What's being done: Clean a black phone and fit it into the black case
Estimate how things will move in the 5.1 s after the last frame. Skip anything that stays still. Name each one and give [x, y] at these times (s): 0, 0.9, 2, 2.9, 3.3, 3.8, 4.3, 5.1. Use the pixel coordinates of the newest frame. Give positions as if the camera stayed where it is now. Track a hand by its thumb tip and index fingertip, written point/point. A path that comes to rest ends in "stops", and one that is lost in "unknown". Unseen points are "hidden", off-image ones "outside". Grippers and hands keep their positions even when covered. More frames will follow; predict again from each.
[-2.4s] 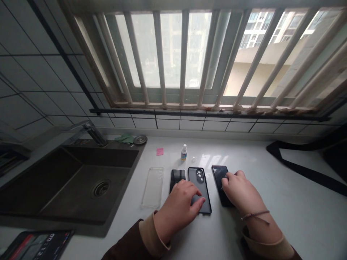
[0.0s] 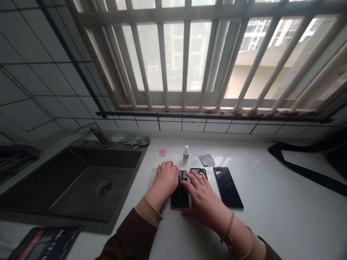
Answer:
black phone with clock display: [180, 191] [180, 187] [192, 177] [194, 172] [193, 174] [192, 177] [193, 177] [192, 169]
clear phone case: [153, 178] [153, 178] [160, 190] [174, 175] [175, 166] [188, 181] [189, 181] [190, 172]
left hand: [178, 170]/[178, 171] [175, 163]/[172, 169] [153, 169]/[157, 171] [160, 162]/[164, 160] [171, 163]/[171, 157] [179, 166]/[180, 163] [180, 165]/[182, 164] [175, 161]/[176, 157]
right hand: [186, 212]/[181, 183] [187, 209]/[187, 171] [194, 189]/[196, 168] [195, 185]/[199, 164] [196, 187]/[196, 165] [198, 191]/[195, 171] [196, 192]/[194, 169] [214, 168]/[206, 162]

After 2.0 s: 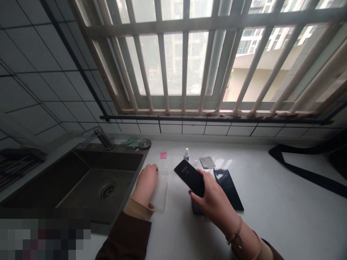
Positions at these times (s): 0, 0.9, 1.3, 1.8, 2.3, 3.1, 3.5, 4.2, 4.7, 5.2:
clear phone case: [160, 191] [175, 176] [175, 167] [188, 181] [189, 181] [191, 172] [194, 175] [192, 177] [191, 180] [193, 181]
left hand: [154, 171]/[158, 173] [161, 164]/[164, 162] [171, 165]/[171, 159] [179, 168]/[180, 165] [180, 166]/[182, 165] [175, 163]/[175, 159] [179, 166]/[179, 163] [178, 165]/[180, 168] [179, 165]/[179, 171] [180, 166]/[183, 171]
right hand: [193, 190]/[195, 170] [194, 186]/[198, 166] [196, 188]/[196, 167] [197, 192]/[194, 172] [196, 193]/[193, 171] [212, 169]/[206, 164] [215, 167]/[205, 174] [210, 169]/[200, 174] [207, 169]/[199, 177] [209, 168]/[201, 176]

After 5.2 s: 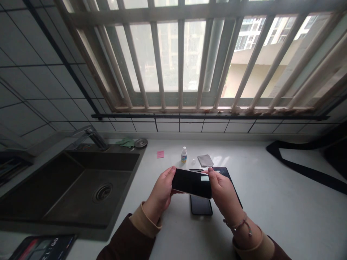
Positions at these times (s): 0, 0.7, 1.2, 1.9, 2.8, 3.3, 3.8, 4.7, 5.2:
black phone with clock display: [191, 183] [185, 173] [185, 173] [179, 200] [175, 188] [169, 187] [161, 185] stops
clear phone case: [191, 183] [185, 173] [185, 174] [180, 199] [177, 191] [170, 192] [170, 201] hidden hidden
black phone case: [201, 204] [201, 204] [201, 204] [201, 204] [201, 204] [197, 193] [198, 192] [195, 186] [187, 196]
left hand: [177, 167]/[181, 172] [168, 164]/[173, 165] [168, 163]/[173, 166] [177, 168]/[175, 176] [182, 181]/[171, 166] [173, 181]/[163, 166] [171, 182]/[162, 172] [173, 179]/[161, 167] [186, 181]/[193, 172]
right hand: [208, 168]/[200, 176] [204, 173]/[200, 192] [203, 173]/[202, 191] [186, 190]/[189, 202] [184, 192]/[182, 197] [201, 180]/[203, 180] [209, 183]/[205, 184] [203, 176]/[200, 176] [195, 185]/[197, 186]

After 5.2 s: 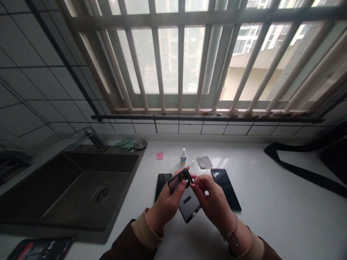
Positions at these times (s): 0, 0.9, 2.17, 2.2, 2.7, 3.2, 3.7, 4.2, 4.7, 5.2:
black phone case: [185, 196] [174, 186] [180, 185] [180, 185] [184, 192] [184, 199] [174, 190] [172, 190] [171, 187] [172, 185]
large black phone: [227, 188] [218, 179] [190, 197] [190, 197] [187, 194] [185, 197] [174, 190] [172, 189] [171, 187] [172, 185]
left hand: [185, 182]/[191, 173] [162, 164]/[173, 165] [168, 173]/[174, 164] [169, 173]/[175, 164] [174, 174]/[182, 165] [168, 170]/[182, 168] [156, 166]/[174, 163] [155, 165]/[173, 161] [152, 165]/[170, 159] [147, 169]/[169, 164]
right hand: [194, 186]/[196, 188] [216, 184]/[223, 174] [189, 200]/[184, 185] [189, 200]/[184, 184] [186, 196]/[184, 180] [184, 199]/[185, 177] [187, 198]/[190, 212] [185, 195]/[194, 219] [187, 189]/[190, 213] [177, 216]/[177, 224]

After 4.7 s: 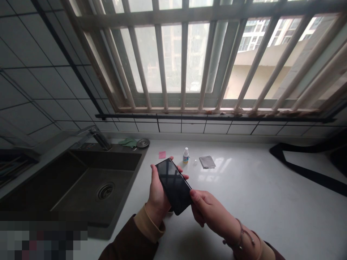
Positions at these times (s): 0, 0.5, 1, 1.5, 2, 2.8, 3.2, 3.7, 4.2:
black phone case: [174, 186] [175, 185] [174, 184] [190, 198] [196, 190] [195, 193] stops
large black phone: [174, 186] [175, 185] [174, 184] [190, 198] [196, 190] [195, 193] stops
left hand: [155, 164]/[173, 158] [150, 167]/[171, 163] [149, 167]/[171, 162] [175, 168]/[189, 172] [178, 179]/[171, 168] [185, 194]/[194, 197] [187, 195]/[199, 194] [170, 168]/[170, 166] [174, 179]/[173, 173]
right hand: [189, 189]/[193, 213] [180, 215]/[179, 223] [182, 206]/[183, 226] [193, 182]/[188, 194] [200, 179]/[199, 192] [201, 185]/[203, 187] [202, 184]/[203, 182] [205, 178]/[205, 179] [202, 174]/[200, 169]

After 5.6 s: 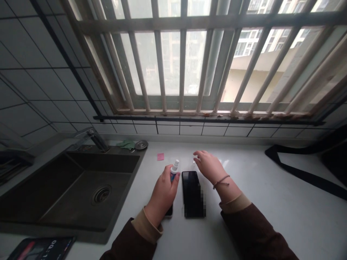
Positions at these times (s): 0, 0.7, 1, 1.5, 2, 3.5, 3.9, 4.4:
gray cleaning cloth: [205, 163] [205, 163] [205, 163] [205, 163] [205, 163] [205, 163] [201, 162] [196, 164]
small spray bottle: [174, 171] [175, 173] [175, 174] [173, 174] [187, 160] stops
small clear bottle cap: [194, 160] [183, 158] [179, 163] [176, 164] [189, 153] stops
left hand: [177, 173]/[177, 171] [180, 175]/[179, 174] [181, 174]/[179, 174] [180, 174]/[177, 175] [177, 175]/[176, 169] [174, 183]/[171, 177] stops
right hand: [195, 158]/[193, 156] [185, 157]/[184, 155] [180, 166]/[178, 163] [176, 170]/[176, 167] [188, 157]/[188, 152] [200, 151]/[201, 150] [204, 167]/[204, 170] [196, 169]/[199, 168]

